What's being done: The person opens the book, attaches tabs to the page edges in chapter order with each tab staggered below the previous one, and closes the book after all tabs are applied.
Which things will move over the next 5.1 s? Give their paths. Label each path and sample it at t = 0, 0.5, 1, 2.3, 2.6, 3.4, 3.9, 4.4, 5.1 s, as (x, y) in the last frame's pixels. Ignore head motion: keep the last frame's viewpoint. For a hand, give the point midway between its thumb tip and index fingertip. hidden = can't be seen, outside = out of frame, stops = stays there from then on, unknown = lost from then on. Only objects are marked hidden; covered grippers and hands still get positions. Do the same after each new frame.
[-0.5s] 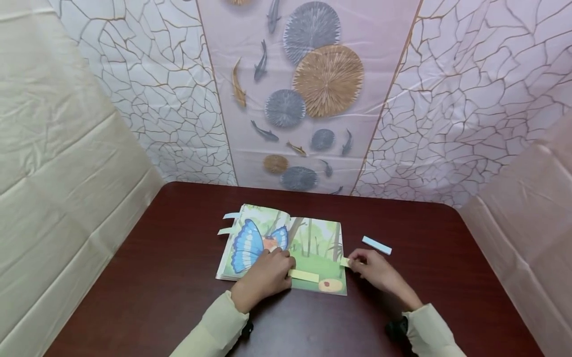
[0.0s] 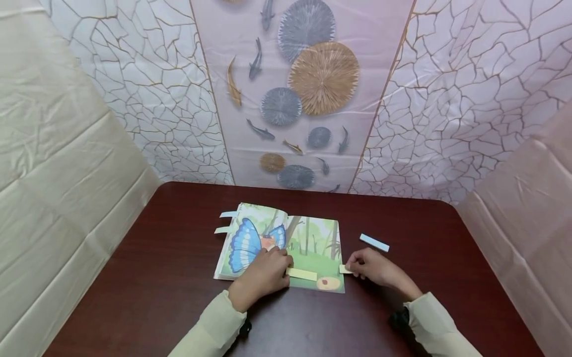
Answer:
single yellow sticky tab: (348, 270) (343, 271) (341, 268) hidden (347, 277) (338, 270) (331, 265) stops
yellow sticky tab pad: (302, 274) (302, 274) (302, 274) (302, 274) (302, 274) (331, 267) (374, 275) (380, 280) (380, 280)
left hand: (293, 271) (293, 271) (292, 271) (292, 270) (294, 271) (287, 257) (249, 249) (236, 259) (235, 254)
right hand: (352, 267) (349, 272) (348, 269) (347, 274) (338, 265) (333, 270) (378, 280) (336, 275) (331, 275)

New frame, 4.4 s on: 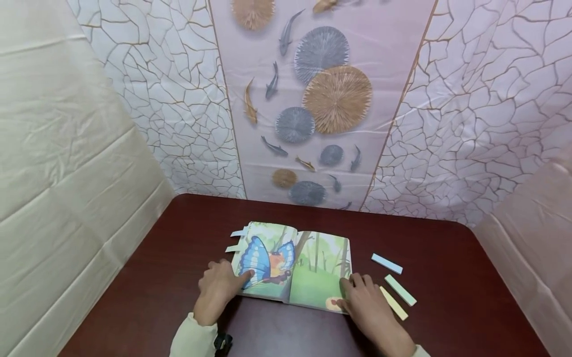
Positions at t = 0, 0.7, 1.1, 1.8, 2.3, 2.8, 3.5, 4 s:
children's picture book: (293, 267) (291, 264) (288, 258) (309, 258) (304, 256) stops
left hand: (246, 271) (245, 267) (253, 245) (324, 275) (318, 281) (310, 275) (307, 271) (281, 235)
right hand: (346, 293) (341, 293) (331, 285) (333, 253) (343, 278) (326, 291) (322, 288) (346, 245)

